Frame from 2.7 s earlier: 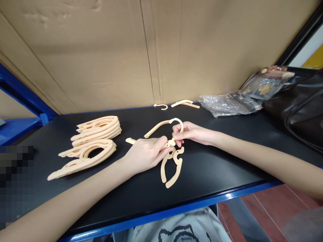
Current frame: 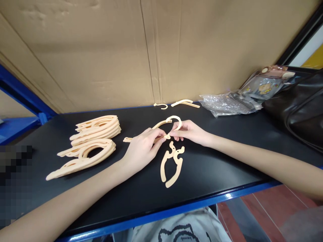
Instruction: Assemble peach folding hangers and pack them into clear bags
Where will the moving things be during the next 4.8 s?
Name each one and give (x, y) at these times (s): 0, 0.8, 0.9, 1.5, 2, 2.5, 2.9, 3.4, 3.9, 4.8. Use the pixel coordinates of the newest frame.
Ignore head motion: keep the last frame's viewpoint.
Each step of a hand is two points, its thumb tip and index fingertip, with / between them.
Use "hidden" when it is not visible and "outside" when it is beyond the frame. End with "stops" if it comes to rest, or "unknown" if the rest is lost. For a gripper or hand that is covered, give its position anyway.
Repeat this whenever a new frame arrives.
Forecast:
peach hanger hook: (179, 122) (173, 125) (171, 122) (152, 111) (148, 118) (151, 119) (156, 118) (155, 119) (161, 118) (166, 120)
peach hanger inner arm: (131, 140) (131, 140) (130, 141) (143, 149) (142, 151) (142, 153) (144, 155) (143, 156) (146, 157) (147, 158)
peach hanger inner arm: (159, 124) (159, 124) (159, 124) (163, 123) (165, 122) (179, 110) (181, 112) (180, 130) (187, 119) (187, 117)
left hand: (165, 138)/(165, 139) (166, 141)/(166, 143) (167, 140)/(166, 141) (157, 125)/(154, 127) (153, 129)/(152, 127) (155, 131)/(155, 129) (160, 132)/(159, 130) (161, 133)/(162, 133) (165, 135)/(170, 132) (167, 139)/(173, 136)
right hand: (169, 135)/(173, 137) (167, 136)/(174, 140) (168, 133)/(174, 138) (172, 130)/(167, 125) (177, 123)/(177, 124) (197, 99)/(192, 109) (198, 101)/(195, 105) (171, 136)/(178, 132) (170, 138)/(169, 138) (170, 139)/(173, 138)

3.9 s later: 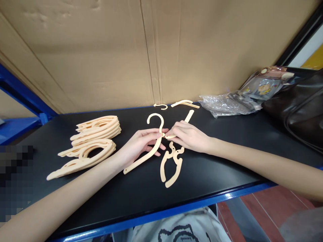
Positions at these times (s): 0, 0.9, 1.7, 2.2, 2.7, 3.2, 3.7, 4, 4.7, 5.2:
peach hanger hook: (161, 118) (165, 120) (162, 125) (168, 124) (169, 126) (170, 126) (170, 125) (169, 122) (158, 117) (161, 116)
peach hanger inner arm: (146, 157) (146, 158) (149, 156) (150, 156) (149, 157) (150, 157) (151, 156) (153, 153) (147, 150) (149, 147)
peach hanger inner arm: (187, 120) (187, 118) (187, 118) (189, 117) (188, 117) (188, 118) (187, 118) (187, 118) (167, 135) (168, 134)
left hand: (165, 135)/(170, 132) (167, 139)/(173, 136) (168, 143)/(172, 142) (170, 140)/(173, 143) (170, 143)/(173, 146) (171, 144)/(172, 147) (174, 145)/(170, 147) (172, 140)/(171, 145) (162, 134)/(164, 130) (161, 133)/(163, 126)
right hand: (170, 138)/(169, 138) (169, 139)/(173, 138) (170, 138)/(173, 140) (169, 137)/(174, 138) (169, 139)/(174, 142) (169, 140)/(174, 143) (169, 140)/(175, 142) (168, 140)/(173, 139) (170, 135)/(170, 132) (170, 136)/(169, 134)

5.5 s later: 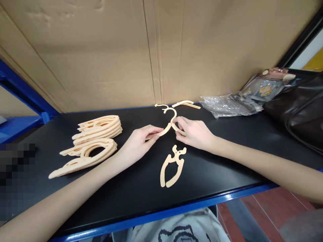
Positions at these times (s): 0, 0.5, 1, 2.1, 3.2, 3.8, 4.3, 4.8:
peach hanger hook: (175, 112) (183, 115) (186, 114) (188, 114) (186, 119) stops
peach hanger inner arm: (161, 134) (176, 133) (177, 131) (172, 132) (175, 138) stops
peach hanger inner arm: (178, 130) (191, 126) hidden (214, 129) (211, 130) stops
notched peach hanger end piece: (166, 163) (166, 163) (163, 157) (155, 138) (160, 140) (160, 140) (161, 141) (162, 143)
left hand: (162, 135)/(166, 133) (165, 145)/(172, 141) (166, 156)/(174, 148) (157, 139)/(155, 140) (167, 142)/(158, 144) (167, 144)/(156, 146) stops
right hand: (180, 132)/(174, 125) (193, 127)/(189, 119) (192, 119)/(185, 116) (174, 136)/(171, 129) (172, 143)/(177, 139) (172, 144)/(178, 141) stops

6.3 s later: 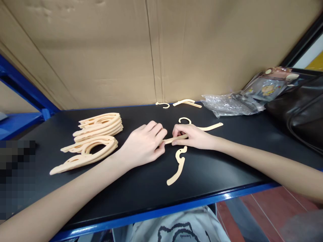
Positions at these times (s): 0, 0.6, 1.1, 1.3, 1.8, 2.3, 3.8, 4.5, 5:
peach hanger hook: (188, 119) (203, 108) (207, 104) (205, 104) (213, 106) (193, 116) hidden (194, 158) (192, 155)
peach hanger inner arm: (176, 138) (176, 133) (177, 131) (177, 131) (179, 132) (177, 145) (175, 128) (176, 125) (177, 125)
peach hanger inner arm: (210, 128) (214, 127) (216, 127) (215, 128) (219, 133) (183, 129) (191, 141) (225, 140) (226, 139)
notched peach hanger end piece: hidden (158, 138) (156, 133) (157, 135) (163, 108) (169, 138) (174, 134) (175, 131) (175, 131)
notched peach hanger end piece: (181, 165) (181, 165) (181, 165) (181, 165) (181, 165) (181, 165) (181, 165) (196, 193) (191, 192)
left hand: (162, 140)/(161, 139) (149, 133)/(146, 141) (149, 133)/(148, 138) (151, 133)/(151, 133) (163, 132)/(166, 118) (174, 151)/(179, 128) (161, 134)/(170, 142) (191, 198)/(189, 179) (186, 194)/(176, 175)
right hand: (172, 144)/(178, 140) (175, 135)/(179, 135) (176, 132)/(180, 133) (176, 133)/(179, 134) (176, 135)/(180, 135) (176, 148)/(180, 145) (182, 131)/(178, 130) (181, 125)/(177, 127) (181, 126)/(177, 127)

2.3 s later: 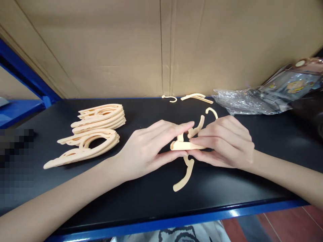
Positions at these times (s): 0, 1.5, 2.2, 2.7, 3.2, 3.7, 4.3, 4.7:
peach hanger hook: (213, 111) hidden (212, 165) (209, 161) (194, 137) (185, 122) (189, 123) (184, 123)
peach hanger inner arm: (189, 146) (189, 126) (190, 121) (191, 121) (184, 127) (175, 141) (182, 139) (172, 135)
peach hanger inner arm: (198, 127) (210, 144) (261, 146) (262, 145) (238, 128) (218, 124) (213, 131) (205, 136)
notched peach hanger end piece: (180, 137) (187, 133) (187, 129) (187, 129) (175, 133) (167, 136) (159, 127) (154, 121)
notched peach hanger end piece: (189, 169) (189, 169) (210, 206) (202, 202) (202, 190) (197, 190) (197, 190) (199, 187)
left hand: (185, 153)/(193, 126) (171, 132)/(181, 142) (207, 215)/(202, 188) (196, 205)/(185, 180) (189, 178)/(180, 173) (183, 164)/(175, 162) (170, 138)/(176, 138) (165, 135)/(178, 128)
right hand: (187, 149)/(193, 147) (198, 129)/(193, 128) (197, 122)/(191, 124) (196, 123)/(191, 124) (188, 129)/(181, 127) (178, 140)/(170, 139) (209, 178)/(208, 174) (209, 194)/(207, 181)

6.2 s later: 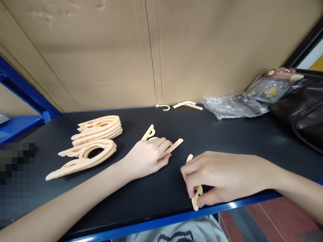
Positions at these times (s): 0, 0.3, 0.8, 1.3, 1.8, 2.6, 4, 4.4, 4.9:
peach hanger hook: (154, 138) (150, 139) (151, 139) (155, 136) (152, 132) (152, 132) (153, 134) stops
peach hanger inner arm: (146, 135) (144, 136) (142, 137) (143, 134) (136, 133) (134, 132) (125, 137) stops
peach hanger inner arm: (173, 147) (171, 148) (174, 150) (169, 156) (165, 149) (165, 147) (167, 150) stops
notched peach hanger end piece: (152, 133) (151, 133) (151, 133) (155, 129) (144, 124) (140, 123) (129, 128) stops
notched peach hanger end piece: (195, 192) (194, 176) (193, 143) (191, 146) (184, 144) (180, 143) (187, 147) stops
left hand: (168, 153)/(170, 149) (161, 154)/(169, 148) (169, 153)/(171, 151) (161, 159)/(164, 159) (174, 151)/(163, 153) (172, 148)/(162, 152) (175, 153)/(166, 155) stops
right hand: (200, 209)/(199, 208) (191, 184)/(198, 187) (184, 134)/(185, 142) (179, 145)/(182, 143) (178, 150)/(182, 146) (178, 150)/(175, 144) (178, 161)/(178, 153) (178, 158)/(180, 153) (180, 157)/(178, 154)

